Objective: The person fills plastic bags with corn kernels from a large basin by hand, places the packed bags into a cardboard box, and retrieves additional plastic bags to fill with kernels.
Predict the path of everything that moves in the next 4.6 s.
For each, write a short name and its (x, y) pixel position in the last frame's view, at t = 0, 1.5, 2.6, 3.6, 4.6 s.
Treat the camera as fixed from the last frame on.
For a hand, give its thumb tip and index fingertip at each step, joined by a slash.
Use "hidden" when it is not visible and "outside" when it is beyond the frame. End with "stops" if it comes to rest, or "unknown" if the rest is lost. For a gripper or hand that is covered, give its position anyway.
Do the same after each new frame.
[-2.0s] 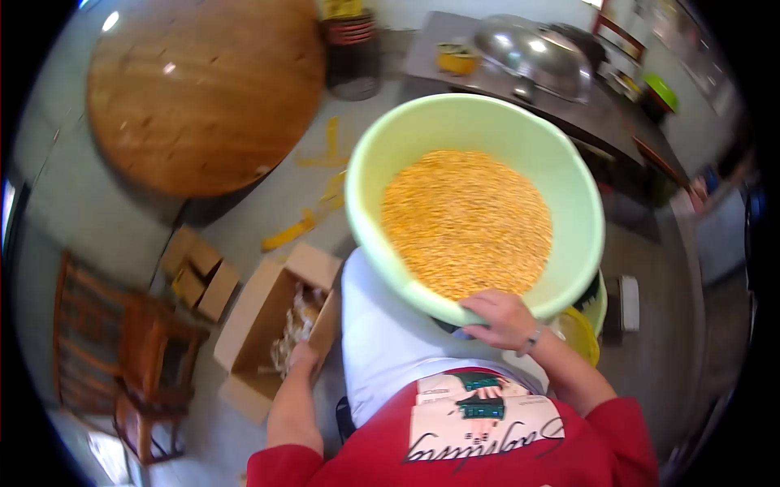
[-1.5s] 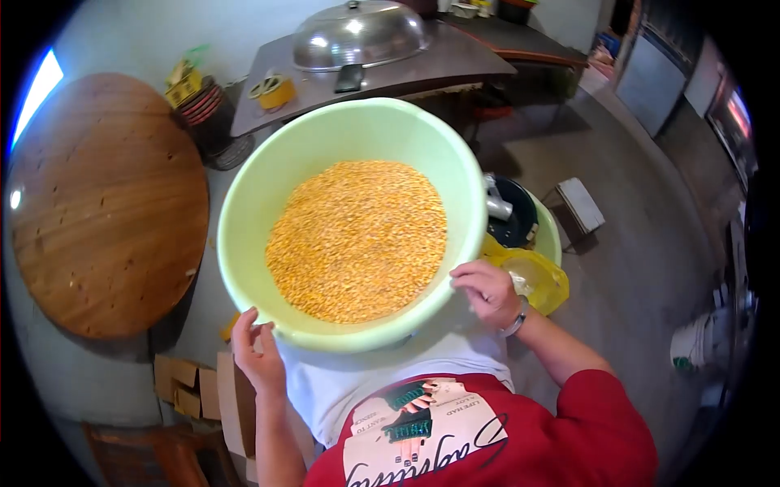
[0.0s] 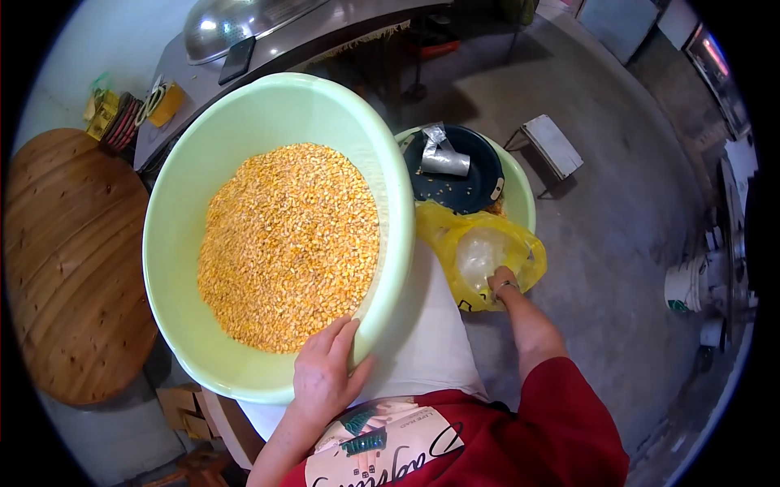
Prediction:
large light green basin of corn kernels: (280, 237) (289, 227) (279, 238) (263, 248) (269, 241)
clear plastic bag: hidden (478, 257) (483, 249) (476, 245) (209, 254)
left hand: (369, 359)/(354, 324) (371, 348)/(356, 315) (366, 358)/(349, 324) (349, 379)/(337, 351) (193, 277)/(199, 272)
right hand: (491, 277)/(493, 274) (486, 250)/(485, 255) (504, 225)/(508, 222) (519, 279)/(520, 270) (241, 292)/(237, 290)

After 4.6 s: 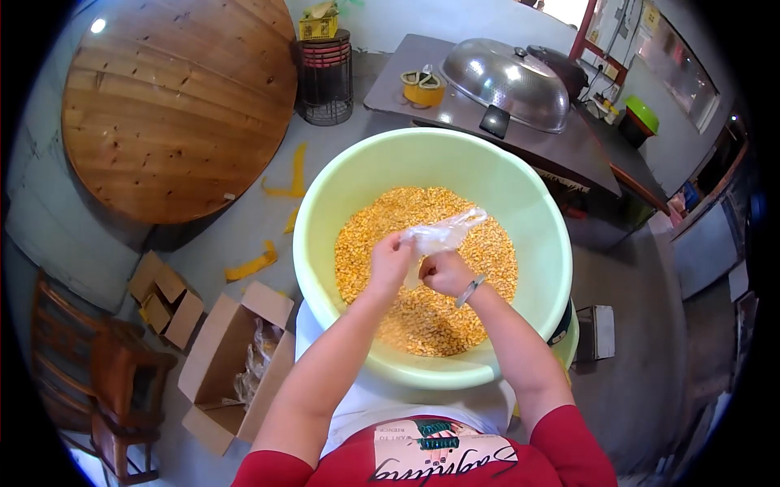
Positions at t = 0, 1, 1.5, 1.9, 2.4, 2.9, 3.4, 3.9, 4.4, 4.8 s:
clear plastic bag: (439, 235) (443, 235) (429, 241) (419, 281) (447, 265) (435, 276) (424, 289) (419, 283) (426, 282) (418, 285)
left hand: (414, 237)/(417, 238) (363, 229)/(362, 230) (383, 233)/(381, 232) (394, 254)/(394, 241) (425, 255)/(416, 251) (393, 272)/(387, 274) (396, 278)/(385, 277) (398, 276)/(387, 278) (393, 273)/(388, 277) (393, 272)/(386, 279)
right hand: (428, 278)/(424, 274) (498, 218)/(494, 216) (461, 245)/(461, 242) (447, 252)/(461, 211) (468, 240)/(463, 237) (462, 244)/(462, 229) (442, 289)/(428, 280) (436, 279)/(418, 267) (470, 270)/(466, 264) (448, 286)/(452, 285)

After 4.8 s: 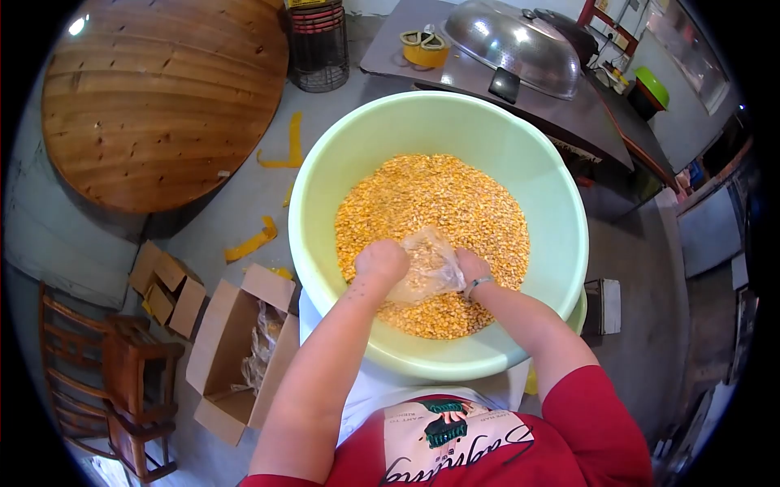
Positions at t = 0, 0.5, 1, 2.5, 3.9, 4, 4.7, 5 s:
clear plastic bag: (427, 265) (426, 265) (414, 268) (417, 268) (411, 260) (412, 257) (418, 253) (419, 253)
left hand: (399, 253)/(392, 259) (395, 257)/(391, 258) (394, 257)/(390, 258) (375, 263)/(371, 246) (375, 264)/(375, 258) stops
right hand: (458, 263)/(461, 261) (472, 245)/(477, 249) (418, 239)/(418, 250) (449, 278)/(456, 276) (417, 245)/(404, 220) (422, 239)/(412, 216) (440, 276)/(447, 272) (440, 278)/(443, 274)

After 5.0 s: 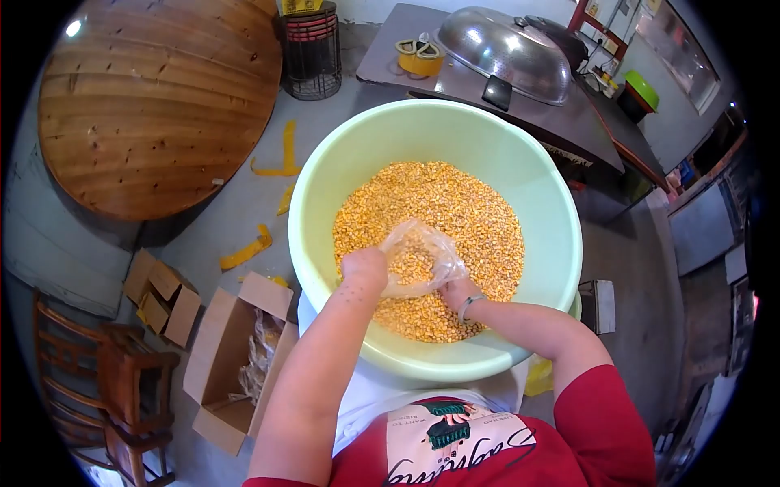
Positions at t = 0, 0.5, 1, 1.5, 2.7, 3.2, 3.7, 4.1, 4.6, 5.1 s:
right hand: (437, 283)/(440, 279) (442, 297)/(451, 300) (382, 261)/(382, 268) (395, 267)/(383, 261) (417, 307)/(424, 308) (403, 254)/(411, 267) (394, 263)/(394, 262) (410, 323)/(403, 320) (475, 246)/(472, 245) (435, 294)/(440, 294)

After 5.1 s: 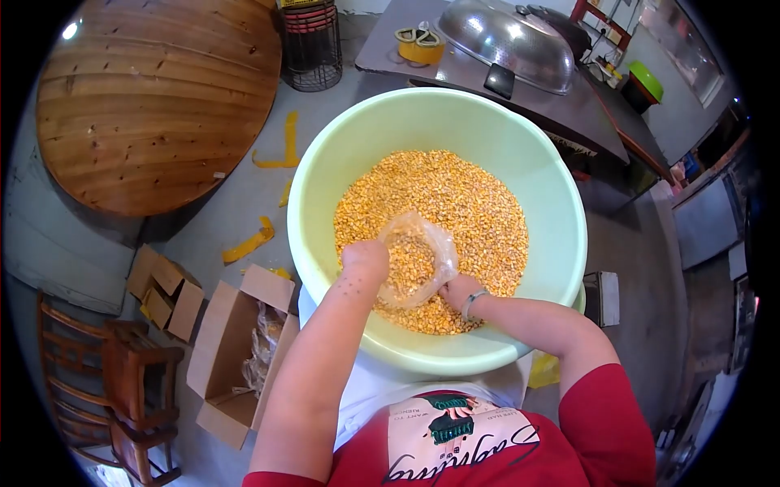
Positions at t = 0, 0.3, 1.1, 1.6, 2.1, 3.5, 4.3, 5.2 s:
clear plastic bag: (413, 259) (414, 260) (418, 255) (412, 261) (414, 259) (412, 257) (420, 259) (431, 263)
left hand: (376, 265)/(374, 261) (375, 264)/(374, 259) (375, 266)/(371, 260) (372, 267)/(371, 262) (374, 261)/(374, 259) (380, 262)/(381, 259) (381, 259)/(380, 259) (404, 243)/(394, 241)
right hand: (438, 285)/(443, 285) (450, 278)/(458, 280) (376, 262)/(379, 264) (429, 245)/(413, 244) (446, 259)/(450, 251) (396, 244)/(402, 259) (444, 248)/(440, 245) (482, 257)/(484, 252)

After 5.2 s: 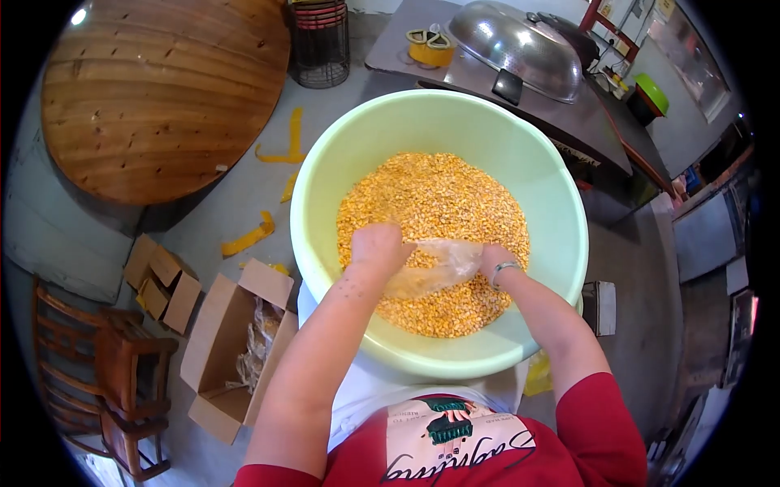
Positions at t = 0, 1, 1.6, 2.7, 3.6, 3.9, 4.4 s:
clear plastic bag: (433, 265) (425, 265) (419, 263) (425, 258) (425, 258) (414, 261) (422, 265)
left hand: (408, 244)/(398, 241) (403, 290)/(394, 273) (405, 288)/(389, 281) (385, 285)/(386, 265) (379, 269)/(381, 262) stops
right hand: (483, 261)/(485, 257) (435, 241)/(443, 252) (430, 245)/(422, 247) (451, 284)/(453, 278) (389, 254)/(395, 262) (423, 238)/(422, 235) (457, 260)/(465, 258)

